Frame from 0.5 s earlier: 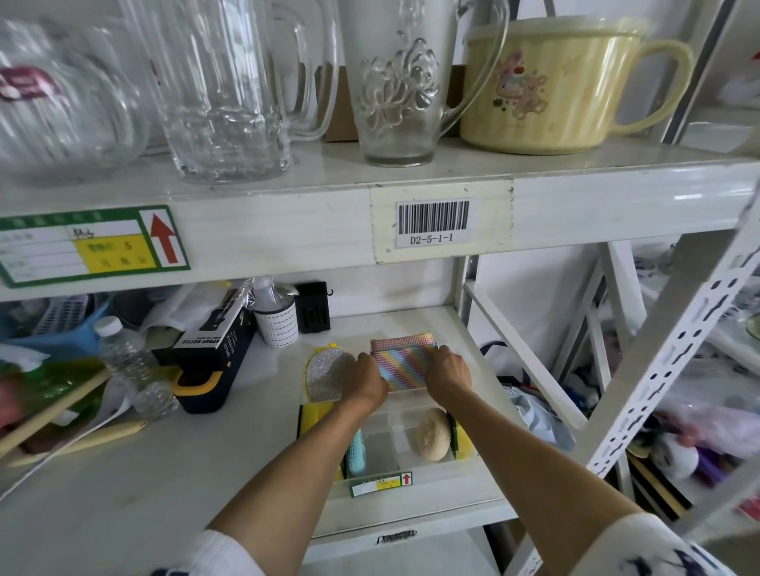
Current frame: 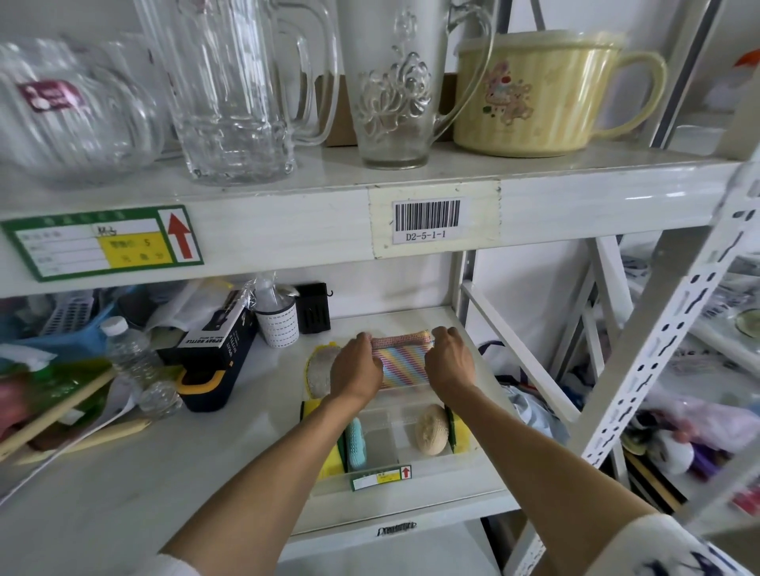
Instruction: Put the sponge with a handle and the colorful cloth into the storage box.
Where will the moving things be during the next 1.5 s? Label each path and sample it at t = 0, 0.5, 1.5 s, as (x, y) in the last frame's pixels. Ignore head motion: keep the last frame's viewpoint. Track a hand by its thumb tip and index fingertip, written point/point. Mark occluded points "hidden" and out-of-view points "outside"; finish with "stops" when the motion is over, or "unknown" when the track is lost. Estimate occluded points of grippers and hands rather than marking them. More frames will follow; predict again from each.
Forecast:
left hand: (372, 354)/(369, 339) (275, 412)/(283, 426) (296, 431)/(307, 438)
right hand: (438, 349)/(435, 335) (484, 393)/(486, 391) (468, 409)/(467, 415)

